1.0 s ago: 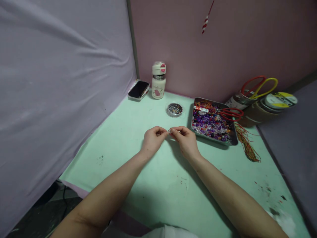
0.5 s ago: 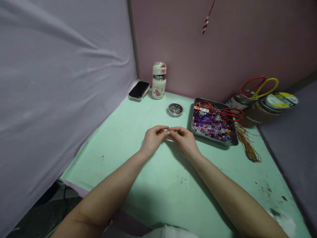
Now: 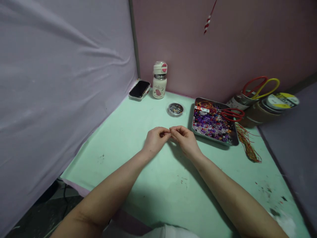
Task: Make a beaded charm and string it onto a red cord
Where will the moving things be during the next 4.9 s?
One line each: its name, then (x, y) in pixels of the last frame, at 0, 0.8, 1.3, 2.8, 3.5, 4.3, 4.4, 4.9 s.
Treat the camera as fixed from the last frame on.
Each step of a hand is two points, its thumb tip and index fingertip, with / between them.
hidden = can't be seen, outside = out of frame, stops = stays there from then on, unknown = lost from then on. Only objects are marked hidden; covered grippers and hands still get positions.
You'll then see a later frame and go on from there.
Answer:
left hand: (170, 134)/(172, 133) (175, 133)/(173, 131) (174, 132)/(170, 129) (168, 127)/(164, 128) (170, 129)/(167, 130) stops
right hand: (173, 129)/(173, 130) (193, 118)/(194, 110) (174, 130)/(174, 129) (173, 132)/(174, 138) stops

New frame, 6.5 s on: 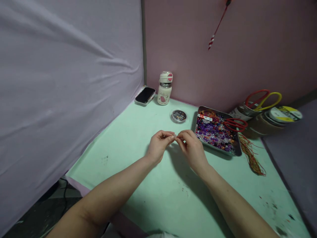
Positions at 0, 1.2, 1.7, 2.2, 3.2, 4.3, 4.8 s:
small clear beaded charm on thread: (175, 136) (177, 137) (179, 144) (178, 140) (176, 137) stops
left hand: (176, 137)/(172, 136) (176, 139)/(175, 138) (180, 143)/(177, 143) (177, 140)/(175, 140) (174, 137)/(172, 137) (168, 134)/(169, 135) (166, 138)/(168, 140)
right hand: (177, 138)/(176, 140) (176, 137)/(176, 135) (186, 130)/(186, 133) (180, 132)/(176, 137) (177, 136)/(179, 137) stops

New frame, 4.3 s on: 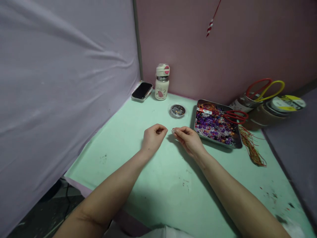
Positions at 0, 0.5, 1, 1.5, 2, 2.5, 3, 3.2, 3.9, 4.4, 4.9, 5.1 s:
small clear beaded charm on thread: (174, 131) (173, 131) (173, 131) (173, 131) (173, 132) (172, 132) (170, 133) (170, 133) (172, 134) (172, 135) (176, 141) (176, 138)
left hand: (166, 130)/(167, 131) (164, 134)/(167, 135) (164, 135)/(167, 137) (164, 135)/(167, 137) (164, 135)/(167, 136) (164, 134)/(167, 136) (167, 133)/(169, 135) (170, 133)/(169, 134) (172, 134)/(171, 132) (173, 136)/(172, 132) (175, 141)/(176, 138) (175, 138)/(174, 135)
right hand: (175, 130)/(178, 131) (175, 130)/(177, 131) (174, 131)/(177, 131) (174, 131)/(177, 132) (174, 131)/(176, 132) (173, 132)/(175, 132) (173, 132)/(174, 132) (172, 133)/(173, 132) (172, 134)/(173, 134) (173, 132)/(174, 134) (181, 126)/(181, 127) (182, 124)/(180, 124)

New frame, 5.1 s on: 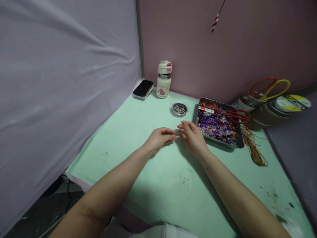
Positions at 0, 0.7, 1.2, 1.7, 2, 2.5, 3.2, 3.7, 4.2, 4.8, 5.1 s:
left hand: (177, 137)/(175, 133) (175, 131)/(173, 132) (172, 128)/(172, 129) (172, 128)/(172, 129) (172, 128)/(172, 128) (173, 128)/(173, 128) (177, 132)/(175, 128) (177, 133)/(173, 128) (174, 127)/(171, 129) (169, 127)/(168, 129) (166, 123)/(164, 125)
right hand: (183, 123)/(182, 123) (177, 129)/(177, 130) (181, 127)/(179, 128) (181, 129)/(178, 130) (183, 132)/(179, 135) (183, 133)/(181, 136) (180, 132)/(178, 135) (178, 133)/(180, 128) (180, 130)/(180, 129) (176, 135)/(176, 134) (175, 135)/(176, 135)

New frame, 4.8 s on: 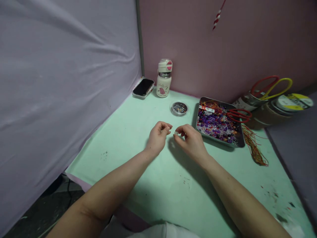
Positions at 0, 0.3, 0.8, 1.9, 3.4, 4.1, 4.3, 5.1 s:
left hand: (169, 127)/(168, 129) (166, 122)/(164, 124) (174, 129)/(176, 131) (171, 126)/(171, 129) (176, 132)/(176, 133) (176, 131)/(171, 131) (176, 131)/(171, 130) (171, 132)/(174, 133)
right hand: (177, 134)/(176, 134) (176, 134)/(176, 134) (178, 128)/(178, 128) (178, 128)/(176, 131) (180, 130)/(179, 130) (178, 134)/(178, 136) (178, 134)/(178, 137) (176, 132)/(178, 131)

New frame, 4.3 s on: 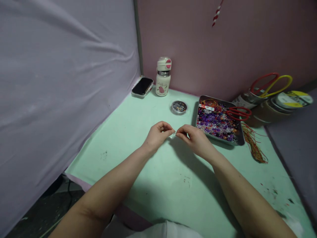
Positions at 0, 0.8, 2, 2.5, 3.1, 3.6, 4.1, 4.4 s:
small clear beaded charm on thread: (173, 136) (174, 135) (178, 138) (172, 124) (178, 125) (179, 133) stops
left hand: (175, 130)/(171, 129) (170, 131)/(174, 131) (174, 135)/(176, 137) (167, 125)/(167, 123) (173, 127)/(172, 131) (177, 131)/(175, 136) (176, 128)/(175, 133) (178, 130)/(178, 129)
right hand: (178, 133)/(178, 136) (176, 131)/(178, 130) (179, 134)/(179, 134) (184, 127)/(185, 131) (187, 123)/(189, 123) (182, 126)/(185, 126) stops

